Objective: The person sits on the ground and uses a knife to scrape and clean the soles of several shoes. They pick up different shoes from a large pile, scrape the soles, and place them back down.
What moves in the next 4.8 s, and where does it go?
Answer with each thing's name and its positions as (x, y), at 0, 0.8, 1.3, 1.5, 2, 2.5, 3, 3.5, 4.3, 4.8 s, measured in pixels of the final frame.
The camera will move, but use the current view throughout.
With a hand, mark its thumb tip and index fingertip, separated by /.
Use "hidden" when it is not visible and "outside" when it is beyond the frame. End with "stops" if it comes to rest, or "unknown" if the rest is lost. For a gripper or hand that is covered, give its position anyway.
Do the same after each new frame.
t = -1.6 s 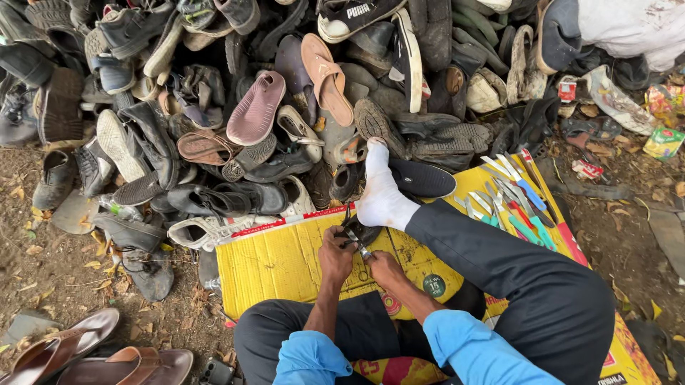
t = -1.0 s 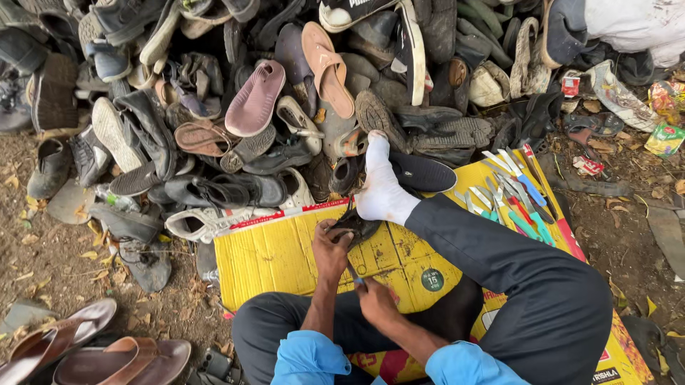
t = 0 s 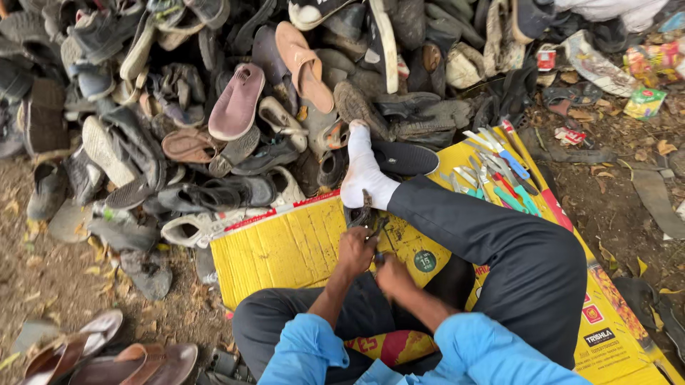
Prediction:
blue-handled knife: (378, 257) (380, 274) (377, 272) (378, 272) (370, 276) (372, 271) (375, 266) (385, 253) (362, 244) (363, 267)
worn black shoe: (366, 224) (370, 225) (373, 226) (374, 226) (375, 222) (378, 223) (380, 231) (355, 243) (340, 231) (340, 233)
left hand: (376, 239)/(371, 236) (378, 233)/(376, 233) (371, 227)/(375, 228) (366, 222)/(372, 220) (370, 215)/(375, 216) (378, 213)/(383, 216) (367, 245)/(365, 243) (366, 246)/(365, 245) (352, 222)/(346, 222) (348, 217)/(345, 215)
right hand: (374, 264)/(375, 269) (378, 281)/(374, 289) (372, 281)/(367, 291) (370, 278)/(366, 286) (365, 261)/(359, 265) (354, 253)/(348, 262) (369, 273)/(370, 281) (381, 260)/(381, 265) (357, 248)/(364, 256) (366, 277)/(358, 277)

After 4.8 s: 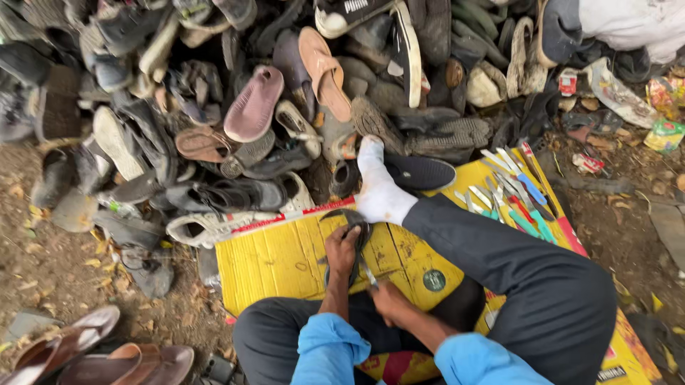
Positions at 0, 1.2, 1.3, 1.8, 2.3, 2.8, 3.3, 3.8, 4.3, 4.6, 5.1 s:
blue-handled knife: (370, 277) (369, 248) (371, 252) (371, 274) (378, 294) (372, 290) (363, 268) (354, 244) (345, 250) (354, 270) hidden
worn black shoe: (349, 241) (347, 228) (346, 226) (347, 229) (346, 234) (356, 242) (359, 252) (342, 243) (341, 241) (345, 245) (353, 253)
left hand: (358, 225)/(355, 223) (359, 254)/(354, 252) (360, 254)/(355, 253) (357, 252)/(353, 250) (358, 251)/(356, 249) (353, 253)/(358, 252) (337, 254)/(349, 247) (342, 267)/(335, 267) stops
right hand: (372, 287)/(364, 287) (371, 252)/(375, 264) (373, 259)/(377, 273) (375, 276)/(383, 291) (376, 299)/(378, 314) (366, 296)/(364, 311) (356, 295)/(353, 304) (362, 256)/(358, 240) (354, 257)/(352, 257) (377, 286)/(361, 265) (391, 310)/(379, 288)

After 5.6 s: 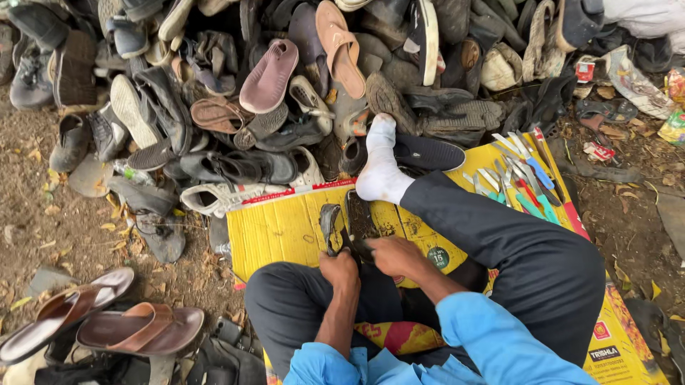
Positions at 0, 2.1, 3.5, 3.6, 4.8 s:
worn black shoe: (353, 227) (370, 231) hidden hidden hidden
off-white lace-up sneaker: (307, 170) (307, 170) (301, 159) (293, 144) (330, 224)
left hand: (345, 251)/(340, 250) (280, 254)/(286, 245) (310, 171)/(307, 173) (303, 156)/(300, 158) (306, 248)/(305, 245)
right hand: (379, 256)/(370, 248) (383, 260)/(391, 253) (376, 256)/(382, 255) (378, 257)/(383, 255) (393, 253)/(387, 248)

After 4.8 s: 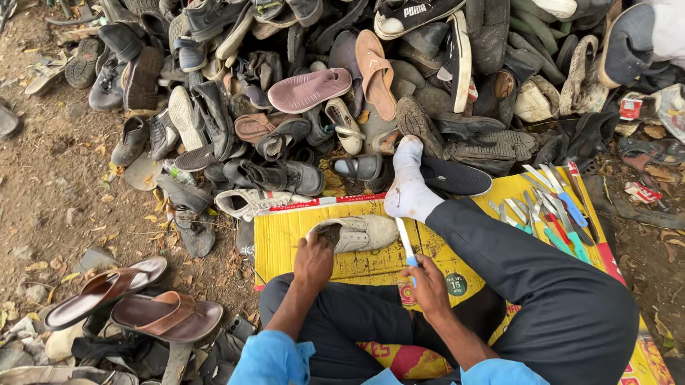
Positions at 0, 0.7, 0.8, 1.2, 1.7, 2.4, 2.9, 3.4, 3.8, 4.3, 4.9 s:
blue-handled knife: (408, 249) (410, 271) (401, 262) (388, 254) (374, 244) (377, 262) (376, 272) (384, 282) (394, 296) (404, 293) (421, 279)
off-white lace-up sneaker: (354, 233) (372, 220) (374, 220) (372, 222) (372, 218) (374, 223) (377, 222) (383, 232) (390, 235) (401, 244) (408, 238)
left hand: (329, 253)/(328, 250) (363, 247)/(363, 245) (364, 248)/(363, 247) (369, 255)/(368, 252) (364, 253)/(366, 251) (362, 244)/(361, 239) (367, 247)/(362, 241) (381, 255)/(376, 252) (392, 256)/(392, 251) (408, 258)/(410, 256) (424, 259)/(426, 257)
right hand: (413, 267)/(407, 261) (410, 276)/(411, 265) (402, 269)/(403, 258) (382, 254)/(384, 250) (383, 258)/(383, 250) (383, 271)/(383, 266) (380, 283)/(381, 282) (385, 292)/(387, 294) (392, 307)/(391, 311) (397, 299)/(393, 306) (419, 285)/(414, 287)

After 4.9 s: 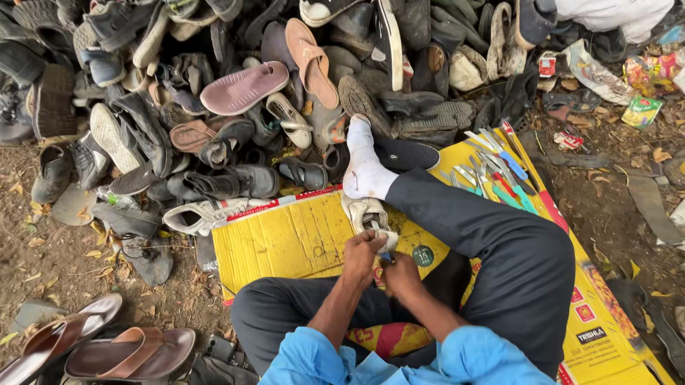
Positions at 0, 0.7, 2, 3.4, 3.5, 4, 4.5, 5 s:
blue-handled knife: (386, 257) (378, 284) (381, 263) (350, 243) (348, 235) (354, 248) (361, 239) (348, 259)
off-white lace-up sneaker: (368, 220) (371, 224) (343, 225) (313, 215) (315, 212) (327, 217) (343, 222) (345, 221)
left hand: (386, 238)/(388, 235) (393, 238)/(395, 237) (367, 255)/(365, 249) (345, 201)/(340, 198) (346, 201)/(343, 195) (336, 234)/(340, 215) (354, 224)/(346, 215) (352, 219)/(348, 211)
right hand: (386, 263)/(381, 266) (375, 287)/(371, 292) (382, 266)/(380, 266) (349, 247)/(351, 248) (347, 242)/(348, 244) (354, 255)/(358, 254) (361, 244)/(362, 244) (348, 262)/(352, 264)

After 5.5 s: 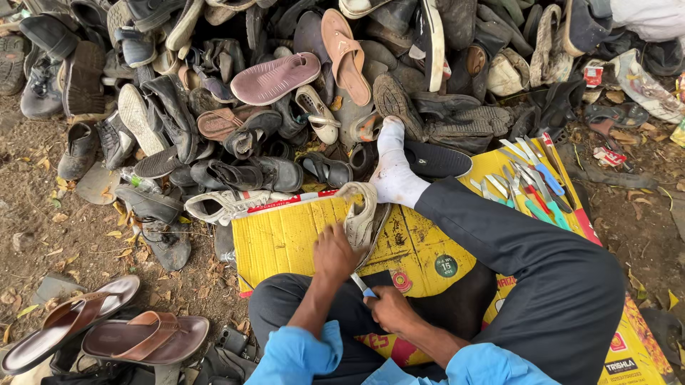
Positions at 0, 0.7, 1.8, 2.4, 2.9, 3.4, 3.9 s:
blue-handled knife: (363, 287) (403, 253) (381, 264) (425, 233) (423, 231) (422, 231) (430, 227)
off-white lace-up sneaker: (361, 222) (378, 208) (366, 215) (343, 149) (348, 144) (349, 148) (370, 211)
left hand: (365, 247)/(338, 225) (395, 237)/(388, 242) (356, 230)/(361, 246) (304, 160)/(318, 154) (307, 150)/(322, 145) (310, 153)/(328, 149) (361, 232)/(341, 218)
right hand: (364, 298)/(364, 304) (403, 257)/(405, 255) (379, 275)/(379, 280) (417, 250)/(414, 246) (416, 249)/(414, 246) (415, 249)/(413, 247) (422, 245)/(420, 242)

